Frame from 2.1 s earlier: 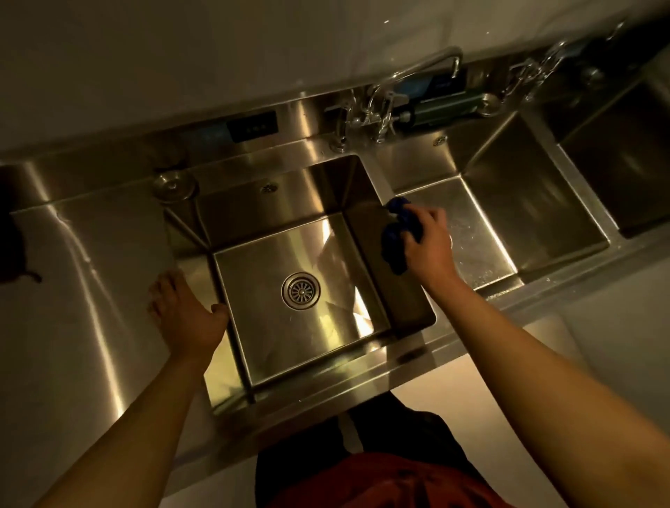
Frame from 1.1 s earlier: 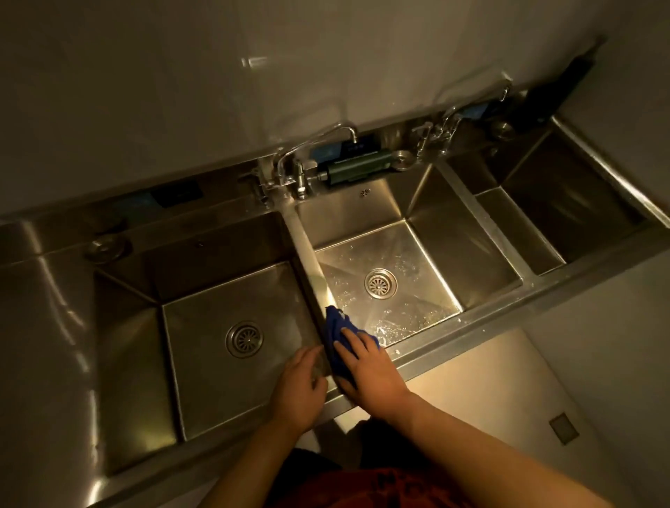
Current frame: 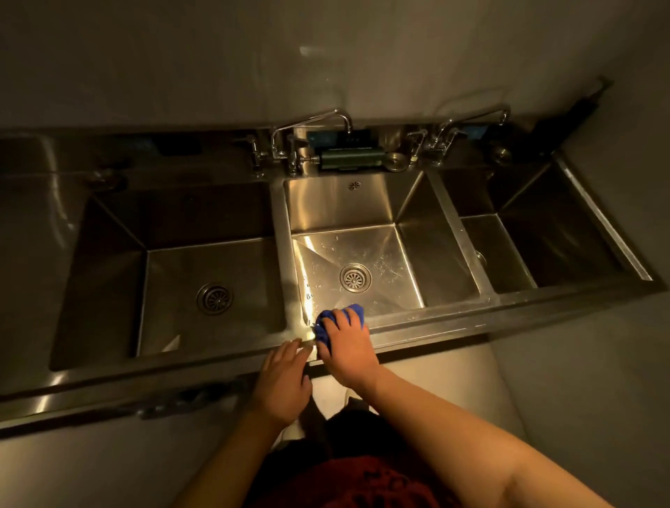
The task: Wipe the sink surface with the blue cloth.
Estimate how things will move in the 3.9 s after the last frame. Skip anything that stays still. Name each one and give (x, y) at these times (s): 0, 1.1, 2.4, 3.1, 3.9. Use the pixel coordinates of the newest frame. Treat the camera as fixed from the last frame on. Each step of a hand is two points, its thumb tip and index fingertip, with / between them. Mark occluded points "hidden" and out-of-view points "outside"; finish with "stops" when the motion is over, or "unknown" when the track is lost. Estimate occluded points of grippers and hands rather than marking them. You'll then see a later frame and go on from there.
blue cloth: (338, 323) (463, 299) (432, 176) (469, 250) (392, 270)
left hand: (307, 372)/(310, 338) (419, 325)/(416, 303) (471, 286)/(473, 268) (453, 312)/(450, 298) (302, 246)/(285, 229)
right hand: (319, 342)/(324, 323) (473, 306)/(458, 299) (430, 190)/(428, 176) (468, 268)/(463, 248) (395, 261)/(382, 265)

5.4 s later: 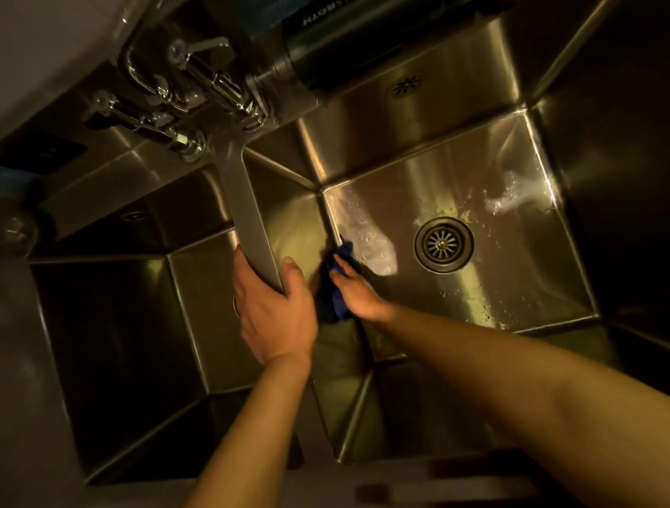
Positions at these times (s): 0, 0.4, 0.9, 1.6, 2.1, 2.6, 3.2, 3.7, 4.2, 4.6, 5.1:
blue cloth: (339, 282) (338, 342) (301, 226) (349, 210) (316, 177) (472, 119) (313, 151) (505, 98) (559, 187) (597, 260) (561, 147)
left hand: (289, 262)/(237, 246) (281, 260)/(239, 247) (277, 259)/(241, 246) (304, 268)/(249, 236) (300, 267)/(245, 234) (297, 269)/(248, 235) (299, 269)/(246, 234) (309, 274)/(271, 229) (314, 275)/(275, 233) (315, 276)/(277, 230) (317, 279)/(284, 237)
right hand: (332, 275)/(334, 261) (330, 318)/(325, 314) (292, 223)/(293, 200) (339, 229)/(340, 182) (347, 194)/(334, 191) (485, 138)/(457, 135) (344, 160)/(310, 184) (525, 122)/(507, 112) (579, 235)/(566, 212) (610, 304)/(597, 274) (565, 187)/(554, 171)

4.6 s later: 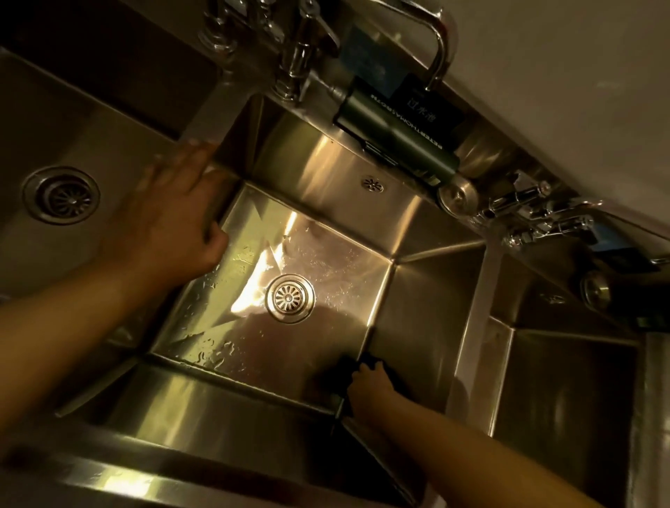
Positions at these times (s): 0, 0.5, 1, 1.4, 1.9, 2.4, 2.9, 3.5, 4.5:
blue cloth: (364, 374) (395, 295) (362, 384) (284, 401) (169, 373) (293, 396) (297, 222) (208, 324) (294, 331)
left hand: (220, 226)/(223, 166) (217, 230)/(220, 176) (223, 236)/(224, 193) (219, 239)/(223, 196) (219, 238)/(223, 196) (218, 237)/(222, 196) (221, 235)/(219, 199) (217, 236)/(216, 193) (218, 239)/(216, 194)
right hand: (353, 406)/(357, 384) (381, 318)/(382, 305) (347, 412)/(345, 400) (277, 411)/(277, 409) (167, 386)/(170, 370) (286, 406)/(293, 400) (289, 232)/(294, 217) (204, 367)/(187, 342) (286, 367)/(276, 329)

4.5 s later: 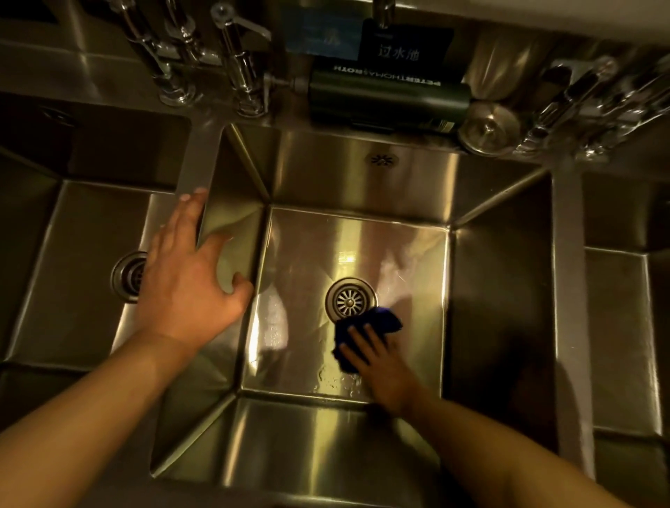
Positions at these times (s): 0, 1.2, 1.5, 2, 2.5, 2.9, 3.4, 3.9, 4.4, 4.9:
blue cloth: (364, 335) (411, 247) (305, 261) (369, 343) (351, 249) (303, 309) (341, 304) (302, 243) (347, 342) (424, 294)
right hand: (369, 372)/(345, 337) (393, 271)/(396, 237) (296, 298)/(287, 266) (385, 371)/(358, 343) (339, 280)/(335, 243) (308, 329)/(292, 314) (346, 315)/(342, 293) (289, 266)/(288, 234) (346, 357)/(329, 331) (414, 311)/(421, 287)

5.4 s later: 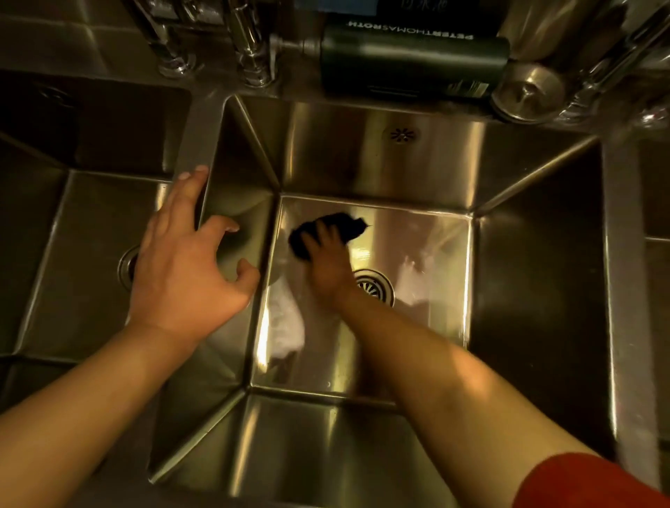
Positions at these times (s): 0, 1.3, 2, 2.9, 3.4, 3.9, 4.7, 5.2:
blue cloth: (326, 234) (298, 275) (467, 377) outside outside outside outside outside
left hand: (248, 264)/(237, 233) (247, 265)/(235, 237) (248, 263)/(237, 230) (212, 346)/(219, 269) outside/(266, 504) outside outside outside
right hand: (313, 264)/(306, 234) (298, 310)/(283, 278) (446, 387)/(442, 381) outside/(367, 486) outside outside outside outside

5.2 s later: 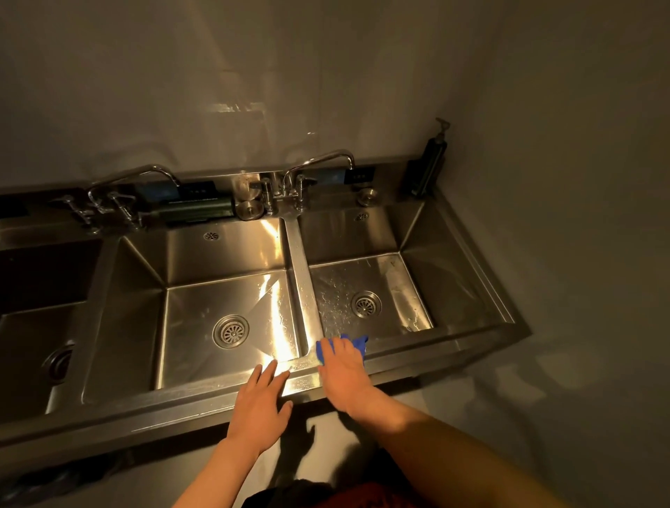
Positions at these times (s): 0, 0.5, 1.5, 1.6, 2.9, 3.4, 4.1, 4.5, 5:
blue cloth: (340, 348) (377, 340) (489, 296) (490, 299) (430, 208) (477, 277) (389, 316) (315, 336) (292, 232)
left hand: (291, 398)/(289, 368) (347, 372)/(347, 352) (433, 329)/(419, 329) (434, 327)/(423, 327) (425, 321)/(416, 324) (426, 325)/(419, 321) (335, 318)/(331, 306) (298, 360)/(294, 339) (308, 375)/(302, 353)
right hand: (328, 372)/(326, 345) (379, 345)/(371, 327) (499, 310)/(488, 284) (496, 316)/(486, 289) (432, 214)/(431, 201) (475, 291)/(464, 273) (386, 322)/(379, 305) (313, 349)/(309, 338) (284, 237)/(284, 235)

